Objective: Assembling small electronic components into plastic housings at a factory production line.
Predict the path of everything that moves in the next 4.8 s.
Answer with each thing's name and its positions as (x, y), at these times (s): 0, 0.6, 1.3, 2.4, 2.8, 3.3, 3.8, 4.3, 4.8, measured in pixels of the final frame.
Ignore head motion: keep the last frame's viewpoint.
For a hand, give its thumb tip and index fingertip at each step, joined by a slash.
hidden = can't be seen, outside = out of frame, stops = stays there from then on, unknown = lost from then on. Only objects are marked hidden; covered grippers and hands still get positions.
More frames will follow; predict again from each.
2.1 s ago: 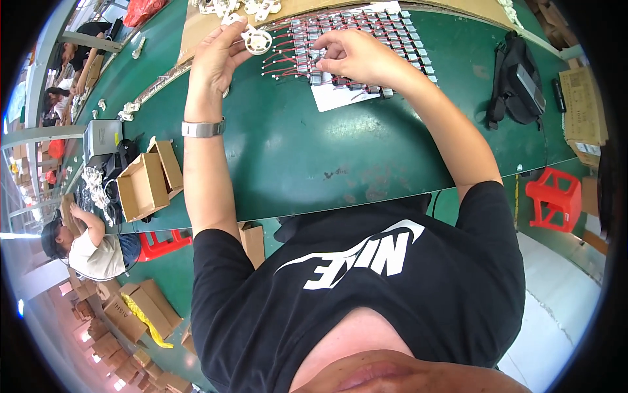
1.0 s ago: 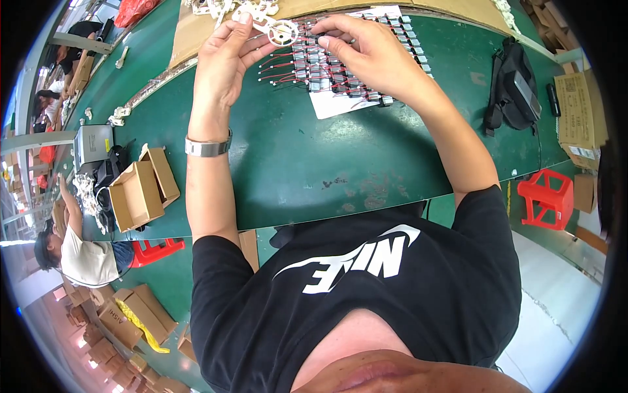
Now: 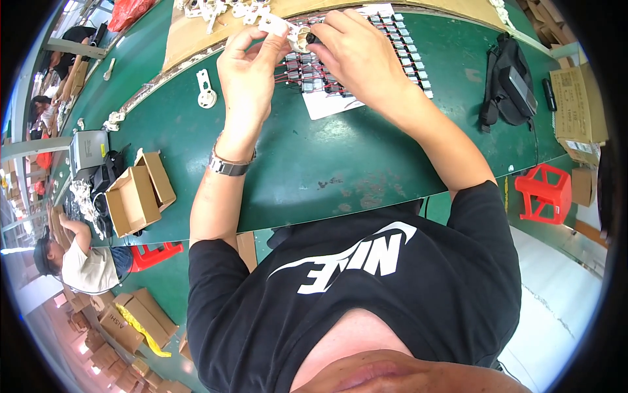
white plastic housing: (205, 89) (205, 89) (205, 89) (205, 89) (205, 89) (209, 93) (242, 64) (244, 57) (239, 62)
left hand: (280, 34)/(281, 31) (267, 27)/(271, 25) (275, 29)/(282, 29) (283, 31)/(287, 29) (220, 11)/(206, 17) (214, 72)/(202, 89) (232, 46)/(237, 40) stops
right hand: (317, 48)/(322, 37) (310, 42)/(306, 27) (308, 40)/(292, 23) (312, 28)/(300, 25) (305, 52)/(297, 52) (312, 98)/(308, 83) (309, 88)/(308, 81) (312, 89)/(285, 57) (313, 99)/(307, 82)

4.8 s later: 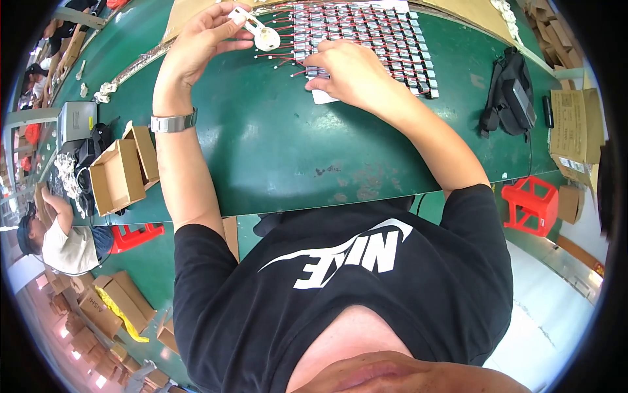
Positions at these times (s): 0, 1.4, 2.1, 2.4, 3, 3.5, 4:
white plastic housing: (256, 29) (244, 34) (260, 17) (277, 16) (289, 16) (294, 10) (305, 12)
small motor with red and black wires: (313, 73) (310, 84) (326, 41) (322, 44) (312, 27) (328, 20) (322, 19)
left hand: (242, 19)/(249, 12) (239, 16)/(247, 7) (244, 11)/outside (252, 11)/outside (272, 11)/outside (271, 4)/outside (280, 8)/outside
right hand: (317, 84)/(313, 66) (308, 95)/(310, 79) (329, 51)/(327, 36) (325, 54)/(323, 42) (317, 34)/(316, 21) (326, 28)/(328, 13) (329, 35)/(323, 11)

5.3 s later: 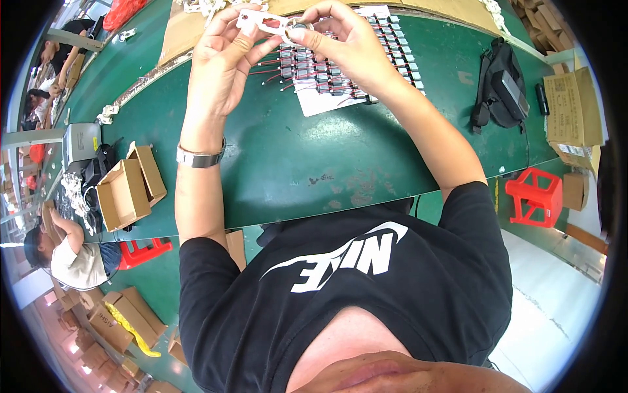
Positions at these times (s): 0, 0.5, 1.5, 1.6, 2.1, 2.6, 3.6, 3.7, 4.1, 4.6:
white plastic housing: (275, 25) (293, 33) (274, 28) (263, 32) hidden hidden hidden hidden hidden hidden
small motor with red and black wires: (296, 29) (312, 39) (293, 33) (280, 35) hidden hidden hidden hidden hidden hidden
block of small wired motors: (348, 59) (348, 59) (348, 59) (348, 59) (348, 59) (348, 59) (362, 52) (350, 54) (357, 53) (384, 66)
left hand: (247, 26)/(253, 8) (274, 32)/(277, 13) (248, 24)/(254, 9) (240, 25)/(247, 15) outside (240, 41)/(240, 62) (286, 37)/(289, 60) (272, 44)/(278, 66) (280, 40)/(284, 64) (315, 42)/(312, 67)
right hand: (297, 38)/(298, 23) (303, 42)/(291, 32) (295, 47)/(284, 26) (306, 52)/(296, 33) (312, 60)/(300, 53) (413, 22)/(415, 30) (391, 9)/(385, 20) (376, 10)/(371, 21) (401, 33)/(390, 36) (428, 47)/(416, 48)

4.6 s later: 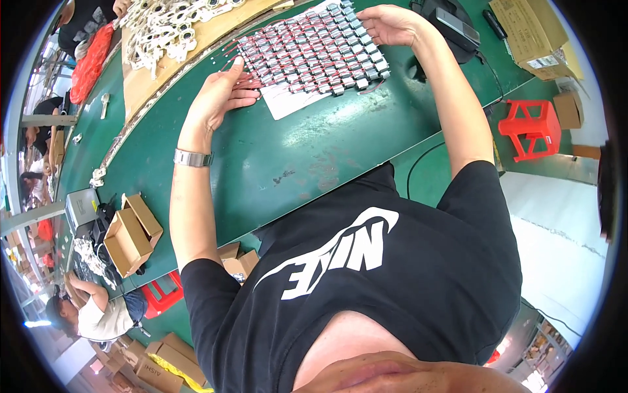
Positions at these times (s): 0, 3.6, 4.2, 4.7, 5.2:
block of small wired motors: (313, 52) (309, 64) stops
white paper sheet: (286, 103) (458, 238) hidden hidden hidden
left hand: (241, 57)/(251, 78) outside (205, 10)/(200, 7) outside outside
right hand: (355, 18)/(345, 24) (460, 254)/(461, 252) (526, 31)/(522, 23) outside outside

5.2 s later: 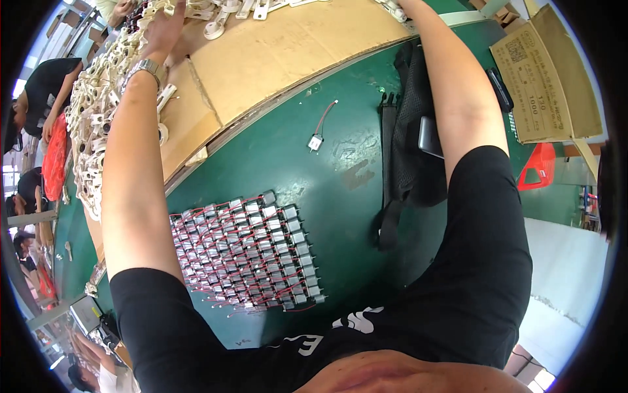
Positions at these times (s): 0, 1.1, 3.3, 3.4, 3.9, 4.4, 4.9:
bunch of white plastic housings: hidden hidden (136, 300) (140, 295) (137, 333) stops
bunch of white plastic housings: hidden (222, 164) (222, 164) (222, 164) (234, 159) (235, 154) (84, 268)
left hand: outside/(165, 3) (187, 10)/(197, 4) (117, 291)/(117, 279) (117, 298)/(116, 289) (207, 162)/(185, 152) (200, 119)/(222, 105) (85, 264)/(85, 242)
right hand: outside outside (120, 299)/(118, 284) (128, 298)/(113, 272) (222, 139)/(212, 92) (216, 111)/(229, 88) (98, 277)/(89, 255)

